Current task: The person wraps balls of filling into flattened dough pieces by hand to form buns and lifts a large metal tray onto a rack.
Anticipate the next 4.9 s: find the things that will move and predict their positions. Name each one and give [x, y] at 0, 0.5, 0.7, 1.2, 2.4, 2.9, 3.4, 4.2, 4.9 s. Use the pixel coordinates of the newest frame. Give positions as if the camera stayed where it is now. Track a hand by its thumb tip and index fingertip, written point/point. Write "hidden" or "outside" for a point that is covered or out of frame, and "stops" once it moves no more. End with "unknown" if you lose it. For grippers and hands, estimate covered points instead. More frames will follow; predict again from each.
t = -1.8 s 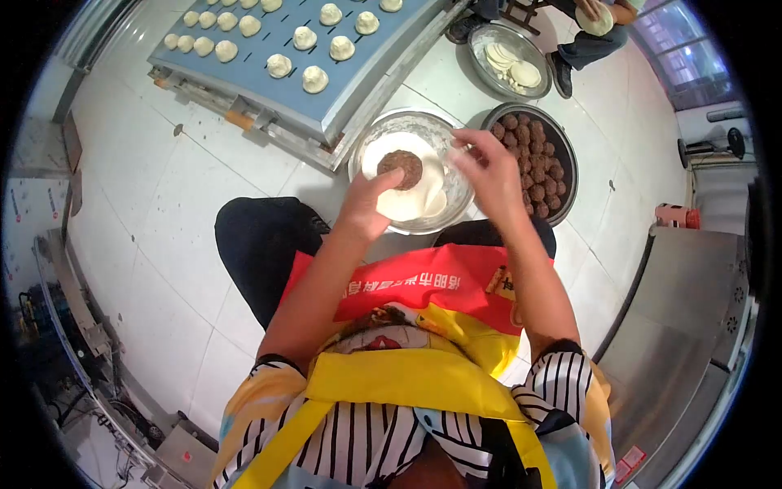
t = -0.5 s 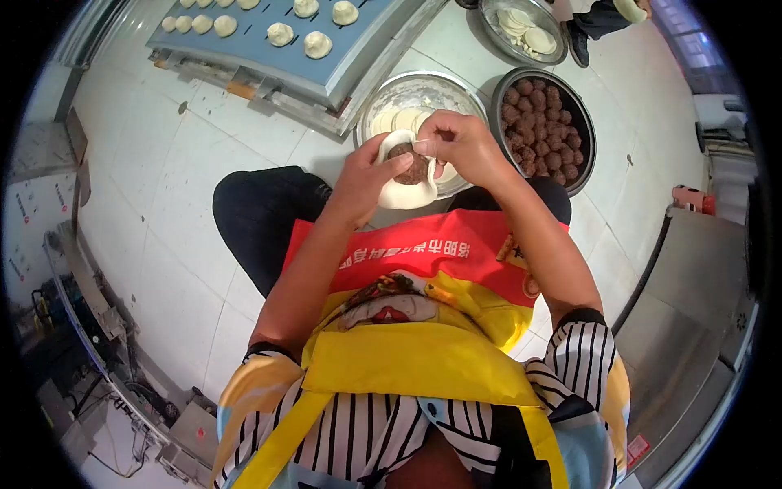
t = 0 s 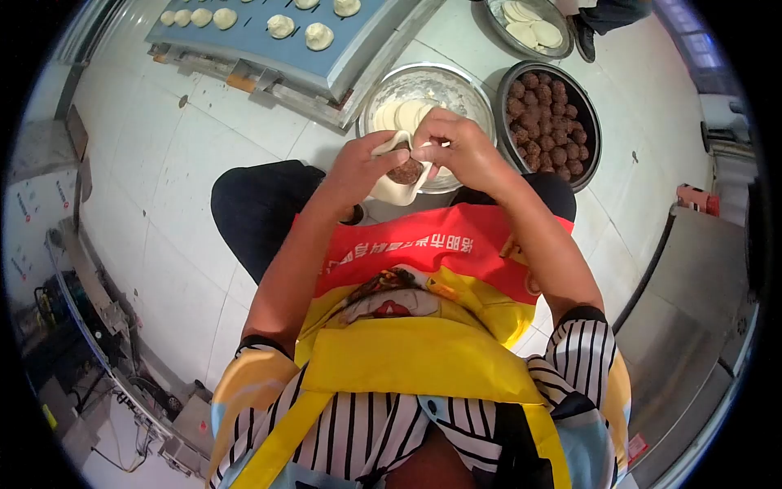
white dough wrapper: [401, 171] [400, 165] [399, 167] [400, 170] [403, 159] [396, 160] [394, 156] [385, 153] [374, 157]
left hand: [405, 155]/[402, 140] [398, 156]/[395, 136] [397, 157]/[396, 141] [401, 157]/[402, 145] [398, 145]/[402, 136] [396, 149]/[399, 137] [395, 145]/[396, 131] [351, 117]/[391, 122] [360, 95]/[400, 128]
right hand: [416, 152]/[418, 149] [417, 149]/[425, 146] [415, 152]/[423, 151] [410, 160]/[416, 155] [414, 158]/[418, 143] [404, 152]/[407, 149] [400, 146]/[404, 142] [390, 150]/[394, 144] [374, 165]/[374, 144]

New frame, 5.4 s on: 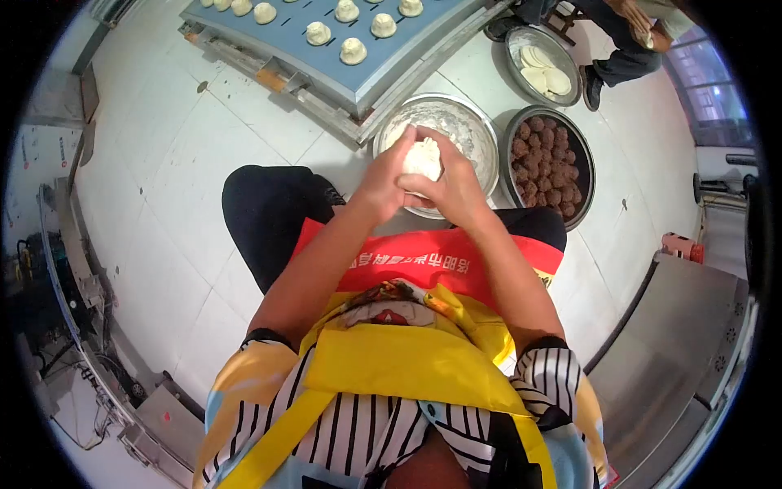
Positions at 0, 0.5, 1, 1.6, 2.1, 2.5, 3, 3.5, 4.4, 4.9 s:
white dough wrapper: [420, 163] [432, 170] [426, 183] [422, 180] [409, 183] [412, 172] [410, 180] [409, 181] [395, 161] [402, 173]
left hand: [405, 124]/[429, 141] [419, 123]/[437, 139] [423, 148]/[432, 145] [418, 139]/[424, 136] [395, 129]/[424, 148] [393, 130]/[418, 141] [401, 136]/[421, 148] [395, 143]/[422, 152] [370, 126]/[394, 134] [371, 136]/[419, 152]
right hand: [401, 177]/[422, 133] [415, 158]/[417, 141] [412, 181]/[409, 159] [402, 172]/[399, 158] [395, 167]/[388, 160] [393, 161]/[392, 148] [389, 169]/[387, 161] [392, 172]/[384, 162] [388, 158]/[408, 120] [409, 159]/[419, 148]

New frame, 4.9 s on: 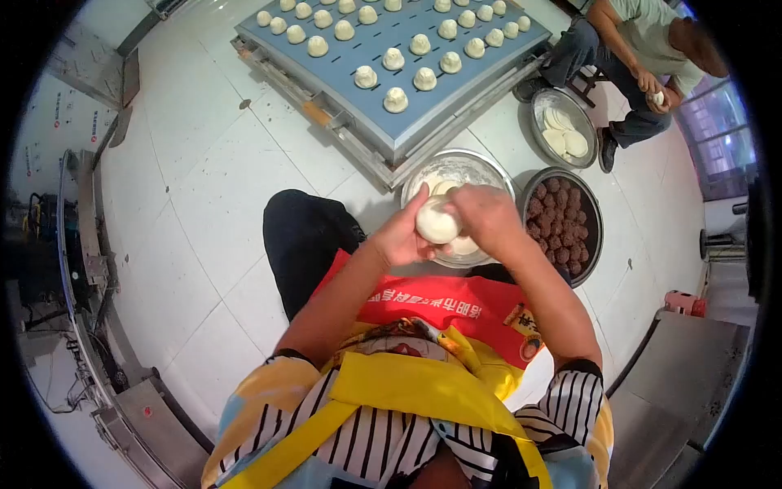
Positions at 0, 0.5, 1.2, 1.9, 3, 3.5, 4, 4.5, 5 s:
white dough wrapper: [437, 220] [441, 190] [442, 210] [474, 200] [450, 209] [427, 235] [385, 198] [365, 142] [360, 137]
left hand: [414, 184]/[452, 204] [456, 209]/[449, 170] [419, 174]/[460, 194] [450, 169]/[482, 188] [413, 165]/[460, 185] [386, 183]/[442, 193] [343, 157]/[395, 158] [335, 122]/[373, 121] [328, 104]/[365, 110]
right hand: [447, 209]/[456, 200] [462, 186]/[471, 184] [474, 203]/[475, 189] [447, 224]/[473, 179] [422, 231]/[438, 183] [397, 267]/[414, 197] [363, 228]/[368, 156] [340, 159]/[349, 112] [364, 153]/[347, 111]

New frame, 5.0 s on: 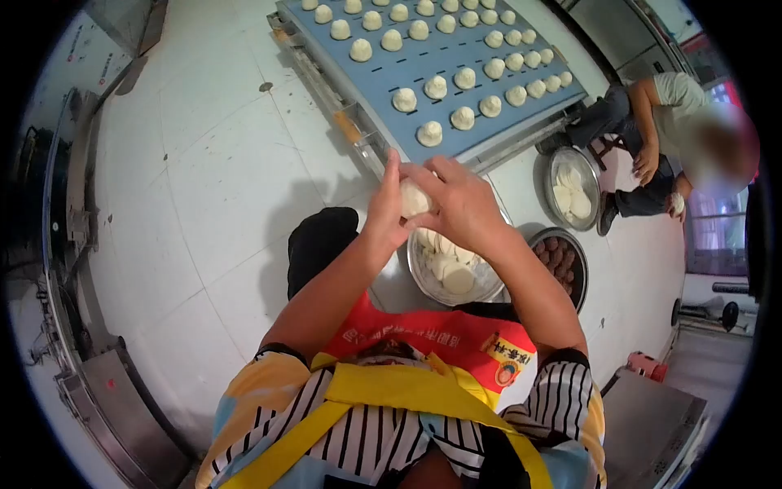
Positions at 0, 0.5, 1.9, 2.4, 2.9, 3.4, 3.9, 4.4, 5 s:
white dough wrapper: [415, 198] [412, 125] [378, 75] stops
white dough wrapper: hidden [464, 244] [464, 244] [464, 244] [464, 244] [464, 244] [463, 242] [465, 244] [493, 252]
left hand: [388, 150]/[421, 163] [361, 125]/[386, 127] [358, 109]/[368, 104] [359, 120]/[369, 111] [363, 119]/[373, 123] [376, 134]/[408, 137] [394, 134]/[412, 139] [415, 146]/[427, 151] [449, 162]/[447, 162]
right hand: [418, 220]/[413, 173] [419, 139]/[407, 106] [383, 82]/[372, 71] [376, 82]/[373, 67] [407, 12]/outside [485, 245]/[489, 248] [464, 233]/[463, 227] [467, 241]/[467, 223] [501, 247]/[495, 241]

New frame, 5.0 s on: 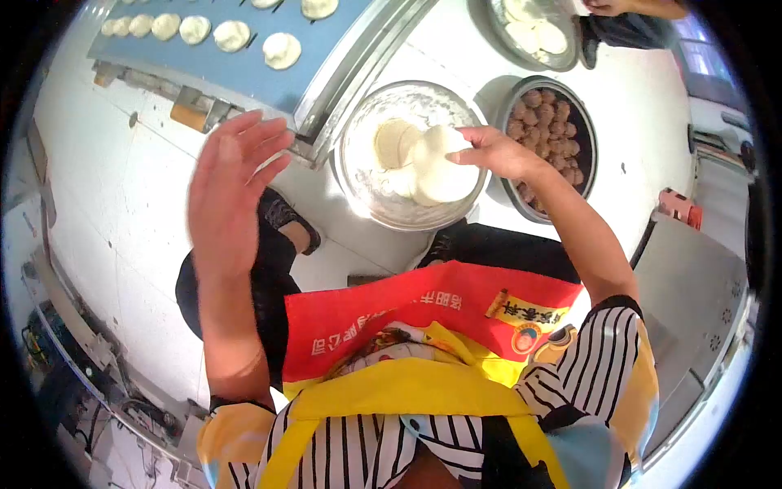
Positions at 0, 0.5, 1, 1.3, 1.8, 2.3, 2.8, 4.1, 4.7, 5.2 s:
white dough wrapper: [446, 164] [509, 169] [439, 156] [444, 157] [460, 181] [412, 269] [398, 282] [383, 253] [374, 249] [372, 243]
brown filling ball: hidden hidden hidden [539, 179] [478, 198] [398, 280] [391, 287] [382, 256] [374, 259] [375, 250]
left hand: [225, 139]/[255, 116] [483, 139]/[509, 128] [415, 132]/[443, 129] [421, 133]/[446, 134] [408, 152]/[475, 145] [404, 298]/[409, 236] [409, 305]/[405, 251] [389, 258]/[369, 209] [379, 262]/[374, 230] [370, 251]/[371, 211]
right hand: [452, 160]/[441, 150] [579, 157]/[576, 159] [526, 192]/[534, 187] [531, 182]/[543, 175] [476, 227]/[485, 178] [470, 223]/[465, 209] [420, 252]/[427, 250] [410, 248]/[413, 243] [399, 253]/[398, 244] [397, 241]/[402, 238]

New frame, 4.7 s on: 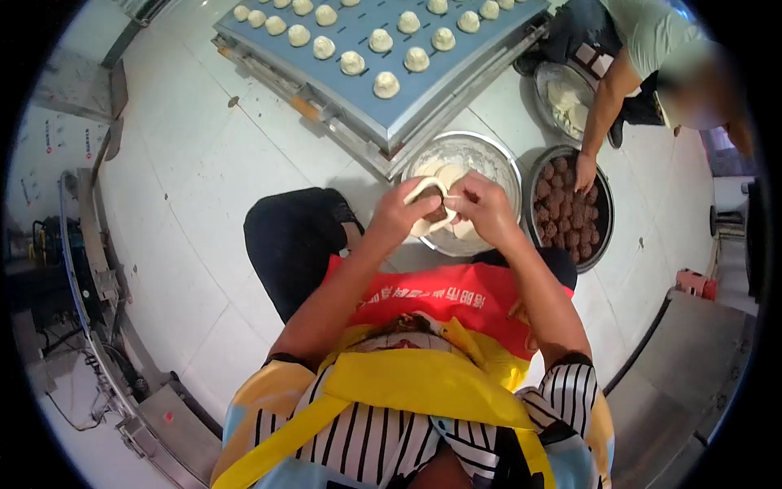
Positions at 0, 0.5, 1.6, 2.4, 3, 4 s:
white dough wrapper: [430, 205] [429, 206] [432, 189] [413, 207] [406, 192] [421, 201]
brown filling ball: [431, 204] [432, 204] [432, 186] [416, 184] [404, 183] [419, 193]
left hand: [436, 200]/[434, 188] [429, 200]/[433, 182] [432, 183]/[431, 168] [413, 196]/[421, 187] [405, 181]/[409, 168] [396, 168]/[425, 177]
right hand: [448, 203]/[449, 197] [448, 199]/[451, 198] [448, 189]/[456, 184] [413, 202]/[418, 199] [410, 196]/[420, 184] [425, 198]/[429, 189]

